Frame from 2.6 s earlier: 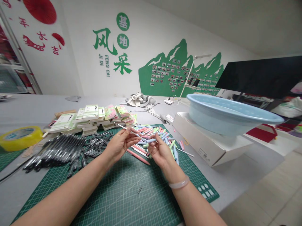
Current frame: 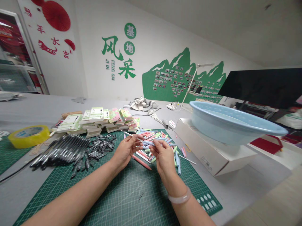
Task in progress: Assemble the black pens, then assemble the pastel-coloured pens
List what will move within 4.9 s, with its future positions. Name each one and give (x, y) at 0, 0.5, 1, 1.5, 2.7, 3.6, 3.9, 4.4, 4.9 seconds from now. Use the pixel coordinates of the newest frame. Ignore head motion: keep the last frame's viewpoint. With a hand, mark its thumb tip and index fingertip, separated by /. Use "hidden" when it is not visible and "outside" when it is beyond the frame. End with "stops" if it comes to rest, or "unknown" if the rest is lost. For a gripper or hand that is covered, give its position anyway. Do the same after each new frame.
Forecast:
white pen refill: (134, 137) (134, 136) (136, 137) (137, 138) (139, 141) (140, 141) (140, 141) hidden hidden
left hand: (138, 135)/(142, 138) (137, 135)/(136, 135) (135, 134)/(137, 136) (135, 134)/(137, 137) (136, 135)/(142, 138) (140, 139)/(138, 140) stops

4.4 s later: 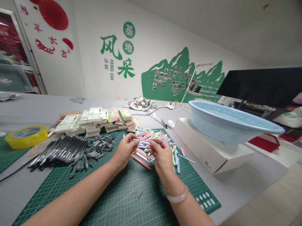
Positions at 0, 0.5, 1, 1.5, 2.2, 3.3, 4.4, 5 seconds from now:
pastel blue pen barrel: (145, 143) (146, 143) (142, 144) (139, 153) (141, 151) (141, 156) (142, 156) (138, 159)
left hand: (141, 140)/(138, 140) (140, 141)/(138, 141) (139, 138)/(137, 138) (142, 139)/(140, 142) (144, 141)/(142, 144) (145, 141)/(142, 145) (146, 141)/(142, 144) (141, 144)/(139, 147)
right hand: (152, 140)/(154, 141) (152, 142)/(156, 141) (145, 147)/(146, 144) (141, 149)/(137, 147) (143, 146)/(138, 145) (144, 146)/(140, 150) (145, 145)/(141, 149) (141, 149)/(137, 147)

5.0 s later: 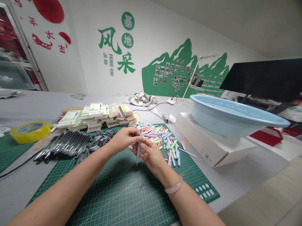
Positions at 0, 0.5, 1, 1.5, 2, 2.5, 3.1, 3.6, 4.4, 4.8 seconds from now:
pastel blue pen barrel: (138, 152) (141, 152) (143, 150) (153, 142) (167, 135) (173, 133) (175, 133) (176, 132) (175, 133) (166, 133)
white pen refill: (140, 134) (140, 133) (141, 133) (154, 126) (169, 120) (175, 118) (178, 118) (179, 118) (177, 118) (165, 122)
left hand: (142, 138)/(139, 140) (144, 137)/(140, 140) (144, 140)/(142, 141) (130, 135)/(131, 136) (136, 138)/(138, 139) (151, 143)/(154, 144) (162, 141)/(164, 141) (168, 138)/(168, 139) (166, 141)/(167, 140) (154, 115)/(153, 114)
right hand: (141, 143)/(138, 141) (143, 141)/(139, 139) (144, 139)/(140, 137) (155, 134)/(152, 131) (170, 128)/(167, 125) (176, 126)/(173, 123) (178, 125)/(176, 122) (179, 125)/(177, 122) (178, 125)/(175, 122) (167, 128)/(164, 126)

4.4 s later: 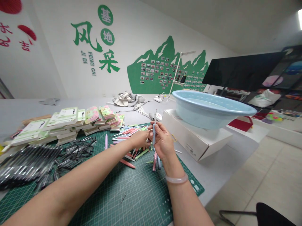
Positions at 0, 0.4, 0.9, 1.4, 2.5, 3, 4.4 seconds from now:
pastel blue pen barrel: (154, 134) (144, 135) (139, 137) (140, 138) (142, 138) (143, 138) (131, 136)
white pen refill: (155, 117) (143, 124) (135, 124) (135, 125) (140, 124) (141, 124) hidden
pastel blue pen tip section: hidden hidden hidden hidden hidden (123, 140) (123, 125)
left hand: (150, 142)/(151, 141) (131, 117)/(130, 116) (131, 115)/(132, 116) (131, 116)/(132, 116) (127, 127)/(128, 127) (126, 142)/(127, 141) (129, 130)/(129, 130)
right hand: (156, 126)/(154, 122) (145, 130)/(142, 128) (139, 133)/(136, 132) (140, 133)/(136, 132) (143, 132)/(139, 133) (143, 132)/(139, 133) (130, 142)/(132, 137)

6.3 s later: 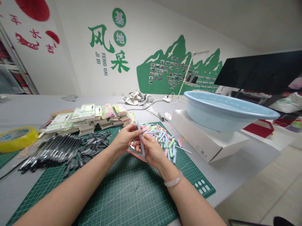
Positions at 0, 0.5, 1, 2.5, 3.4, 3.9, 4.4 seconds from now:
pastel blue pen barrel: (142, 146) (143, 145) (142, 146) (143, 132) (133, 130) (135, 131) (134, 133)
pastel blue pen tip section: (139, 126) (140, 126) (139, 126) (135, 129) (123, 115) (124, 117) (130, 118)
left hand: (143, 131)/(144, 128) (142, 129)/(144, 125) (141, 130)/(143, 129) (134, 128)/(136, 128) (127, 116)/(129, 116) (127, 118)/(129, 118) (134, 123)/(136, 122)
right hand: (142, 136)/(138, 137) (143, 135)/(139, 136) (142, 136)/(139, 139) (151, 133)/(143, 129) (142, 138)/(136, 135) (142, 137)/(137, 137) (138, 141)/(135, 141)

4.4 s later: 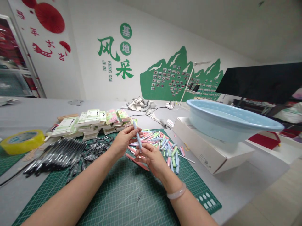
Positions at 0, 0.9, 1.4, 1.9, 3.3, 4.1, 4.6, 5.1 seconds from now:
pastel blue pen barrel: (139, 140) (123, 144) (137, 145) (119, 146) (122, 147) (124, 139) (124, 139) hidden
pastel blue pen tip section: (135, 125) (122, 136) (137, 133) (120, 134) (123, 138) (124, 136) (124, 136) hidden
pastel pink pen: hidden (137, 151) (137, 151) (137, 151) (137, 151) (137, 151) (142, 155) (139, 139)
left hand: (139, 130)/(140, 129) (124, 142)/(121, 141) (141, 138)/(135, 143) (123, 139)/(120, 141) (126, 142)/(123, 143) (135, 152)/(138, 152) (137, 152)/(139, 154) (139, 139)/(139, 138)
right hand: (143, 148)/(139, 148) (148, 144)/(147, 144) (135, 158)/(133, 148) (142, 147)/(143, 138) (154, 142)/(153, 137) (157, 143)/(154, 143) (158, 142)/(155, 142) (155, 143)/(153, 142)

